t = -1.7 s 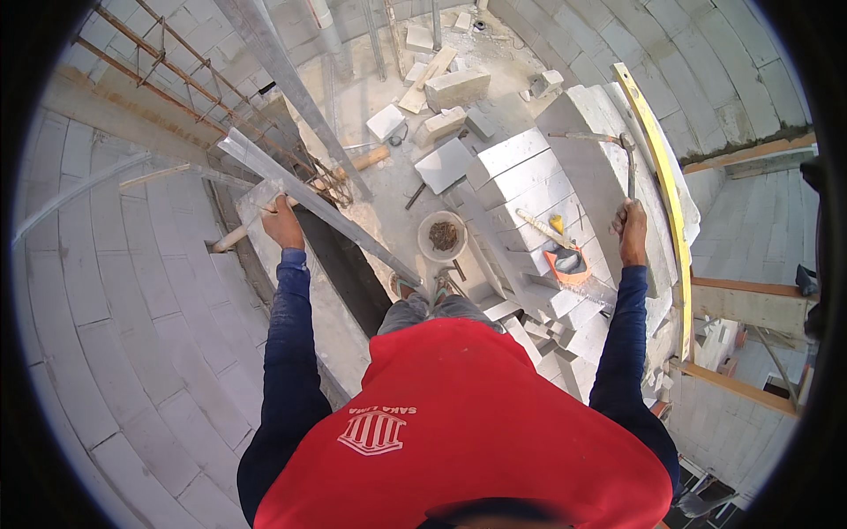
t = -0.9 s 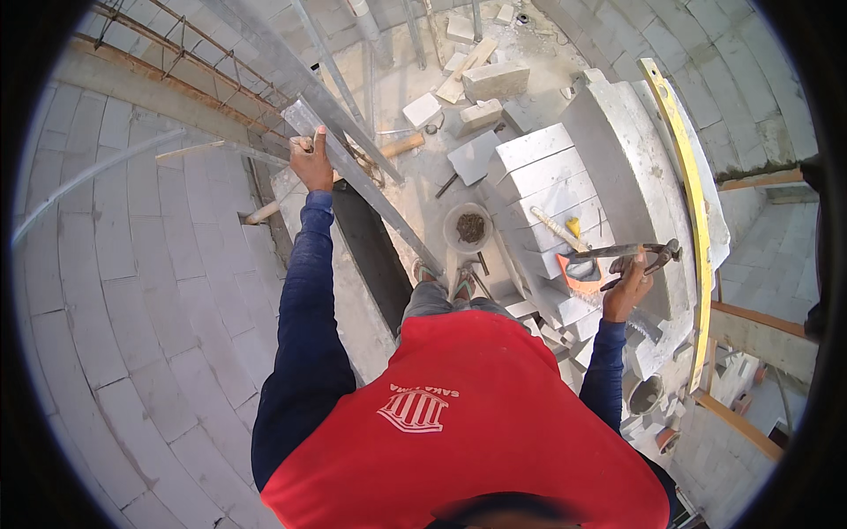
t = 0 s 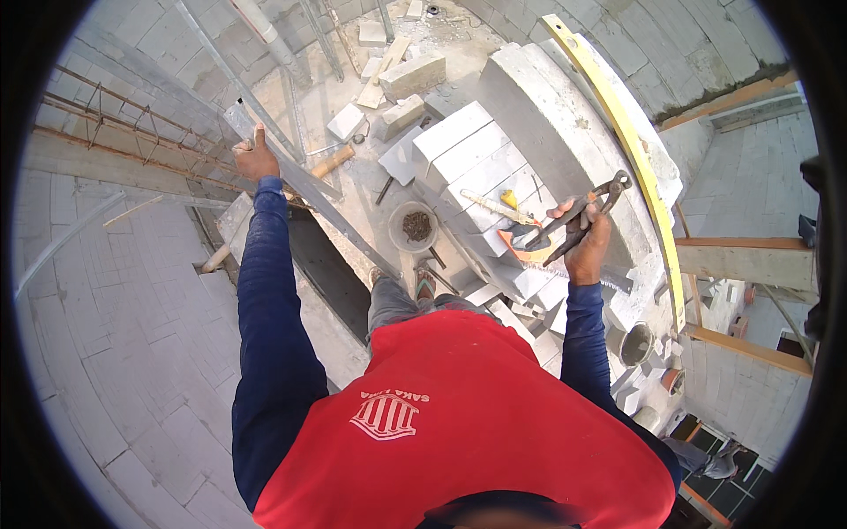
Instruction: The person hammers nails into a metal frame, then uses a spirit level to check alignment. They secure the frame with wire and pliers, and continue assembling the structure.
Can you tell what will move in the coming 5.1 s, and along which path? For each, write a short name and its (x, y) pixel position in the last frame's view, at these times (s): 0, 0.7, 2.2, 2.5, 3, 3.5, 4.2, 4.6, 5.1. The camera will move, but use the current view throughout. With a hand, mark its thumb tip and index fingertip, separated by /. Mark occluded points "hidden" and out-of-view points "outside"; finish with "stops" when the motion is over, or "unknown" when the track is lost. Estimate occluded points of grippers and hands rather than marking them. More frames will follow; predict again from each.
yellow spirit level: (644, 159) (630, 137) outside outside outside outside (197, 25) (204, 97) (253, 148)
steel pincers: (586, 212) (633, 130) outside outside outside outside (218, 20) (216, 88) (233, 149)
short silver metal channel: (311, 196) (286, 178) (316, 279) (308, 251) (316, 244) (332, 242) (310, 239) (261, 250) (323, 260)
left hand: (263, 124)/(250, 146) (256, 129)/(240, 152) (287, 242)/(275, 238) (275, 192)/(259, 192) (274, 185)/(257, 186) (286, 187)/(269, 203) (248, 157)/(241, 189) (238, 156)/(239, 187) (263, 137)/(271, 145)
right hand: (592, 204)/(575, 206) (621, 146)/(639, 142) outside outside outside outside (214, 25)/(203, 46) (220, 95)/(209, 116) (258, 160)/(242, 161)

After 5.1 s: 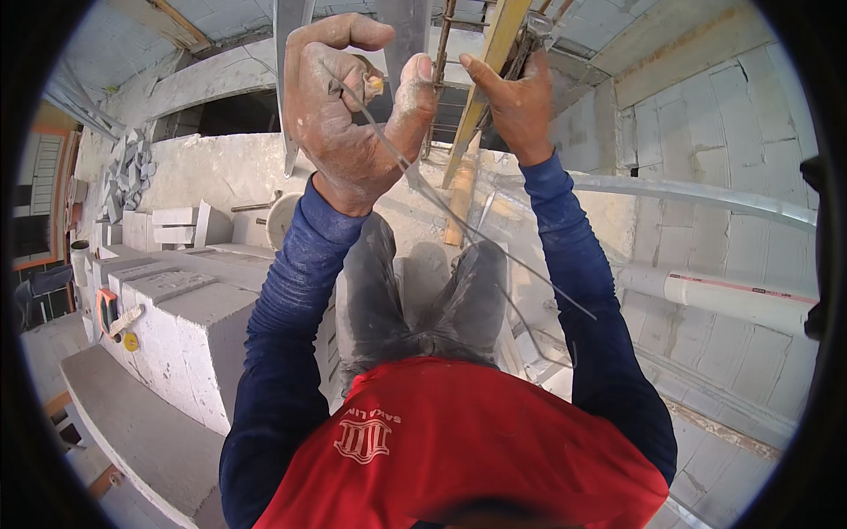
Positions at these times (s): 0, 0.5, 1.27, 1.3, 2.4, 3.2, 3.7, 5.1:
yellow spirit level: (487, 73) (458, 94) (441, 57) (440, 58) (544, 102) (581, 152) (465, 156) outside
steel pincers: (527, 46) (478, 97) (458, 113) (457, 115) (550, 137) (719, 149) (621, 137) (513, 97)
thin tie wire: (443, 205) hidden hidden hidden outside (462, 190) hidden hidden
left hand: (421, 61)/(357, 61) (457, 51)/(430, 6) (448, 60)/(406, 30) (447, 59)/(406, 30) (452, 58)/(416, 42) (447, 222)/(425, 197) (356, 234)/(346, 185) unknown
right hand: (457, 69)/(488, 47) (429, 104)/(461, 85) (425, 120)/(445, 97) (425, 120)/(446, 99) (527, 112)/(540, 116) (745, 109)/(741, 104) (642, 106)/(642, 106) (473, 93)/(487, 68)

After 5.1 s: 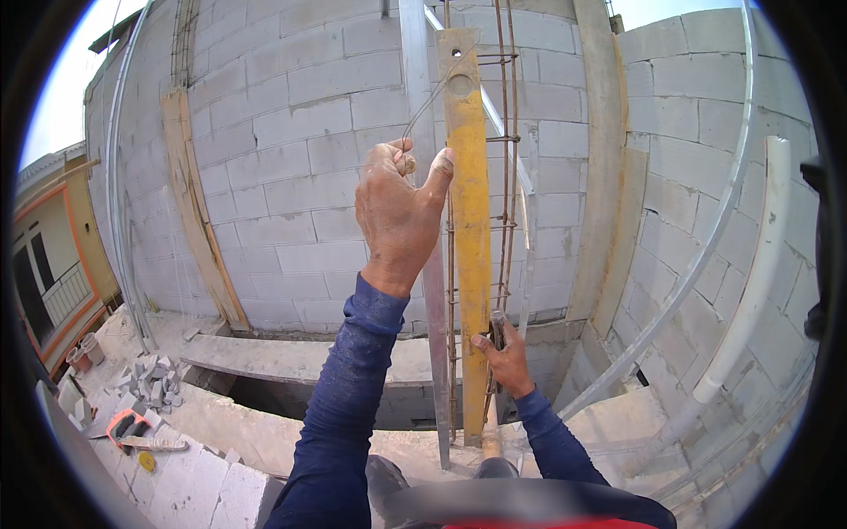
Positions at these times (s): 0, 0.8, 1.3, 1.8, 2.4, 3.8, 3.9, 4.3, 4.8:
yellow spirit level: (471, 245) (458, 252) (454, 250) (456, 249) (470, 248) stops
steel pincers: (498, 333) (480, 318) (475, 323) (479, 323) (490, 326) (488, 334) stops
short silver metal channel: hidden (382, 293) (422, 226) (400, 285) (403, 296) (413, 300) (413, 302) (410, 296) (409, 294)
thin tie wire: (430, 99) (383, 167) (419, 208) (387, 166) (423, 174) (428, 172) (427, 172) (420, 169) (420, 167)
left hand: (451, 159)/(409, 157) (414, 220)/(392, 222) (439, 232)/(408, 218) (424, 213)/(406, 218) (439, 222)/(422, 217) (458, 231)/(430, 231) (458, 232)/(432, 229) (449, 231)/(431, 228) (447, 230)/(429, 230)
right hand: (474, 338)/(479, 323) (459, 326)/(463, 315) (455, 328)/(460, 320) (459, 328)/(462, 317) (469, 329)/(471, 317) (468, 339)/(469, 326) stops

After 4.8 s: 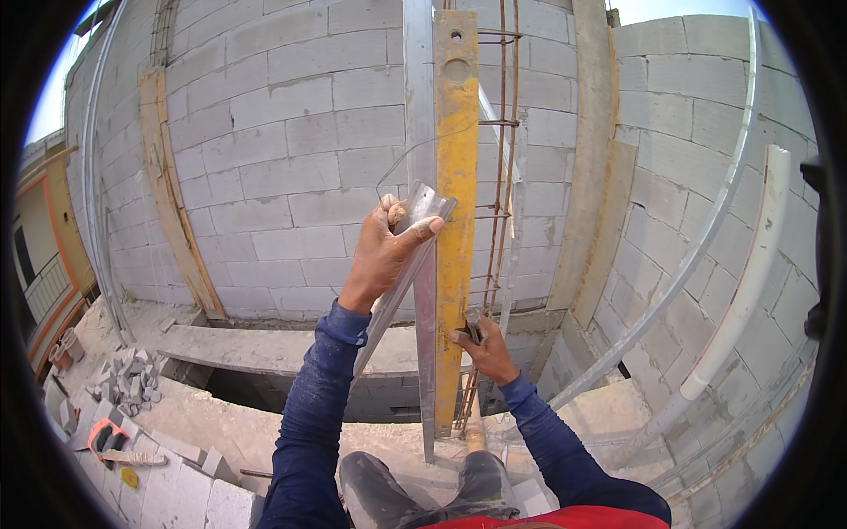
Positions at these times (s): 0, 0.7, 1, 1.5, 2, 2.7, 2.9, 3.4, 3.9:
left hand: (440, 220)/(418, 220) (439, 219)/(416, 217) (438, 219)/(414, 218) (439, 218)/(415, 216) (437, 217)/(415, 215) (437, 218)/(412, 217) (437, 218)/(411, 218) (436, 215)/(403, 219) (437, 216)/(399, 219)

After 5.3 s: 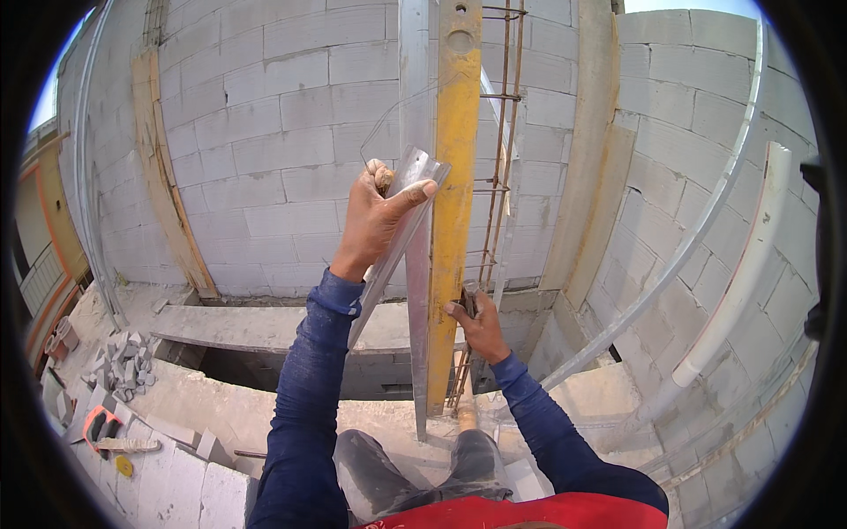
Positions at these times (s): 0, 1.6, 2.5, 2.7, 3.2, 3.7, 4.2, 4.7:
yellow spirit level: (451, 218) (690, 404) (656, 431) stops
steel pincers: (468, 302) (676, 433) (534, 488) (513, 487) hidden hidden hidden hidden
short silver metal channel: (390, 258) hidden (351, 282) (386, 255) (375, 281) (395, 255) stops
thin tie wire: (394, 108) hidden hidden (337, 139) (388, 122) (444, 108) (536, 88) hidden
right hand: (449, 306)/(451, 291) (688, 412)/(693, 410) (533, 471)/(542, 472) (521, 453)/(529, 450) (397, 161)/(371, 150) (471, 91)/(470, 81) (642, 36)/(638, 24) unknown

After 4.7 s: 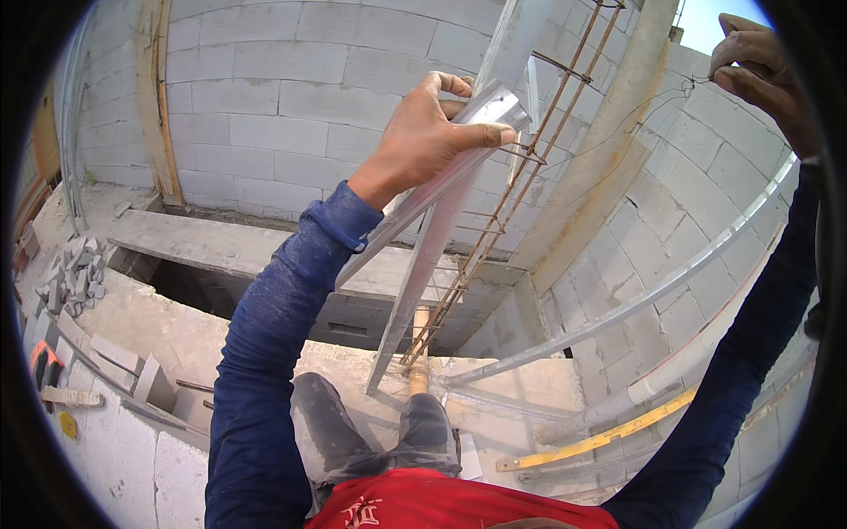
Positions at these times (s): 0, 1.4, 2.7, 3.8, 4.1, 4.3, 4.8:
short silver metal channel: (421, 201) (487, 118) (478, 124) (488, 119) stops
thin tie wire: hidden (348, 174) (362, 146) (379, 99) (384, 85) (505, 149) (517, 148)

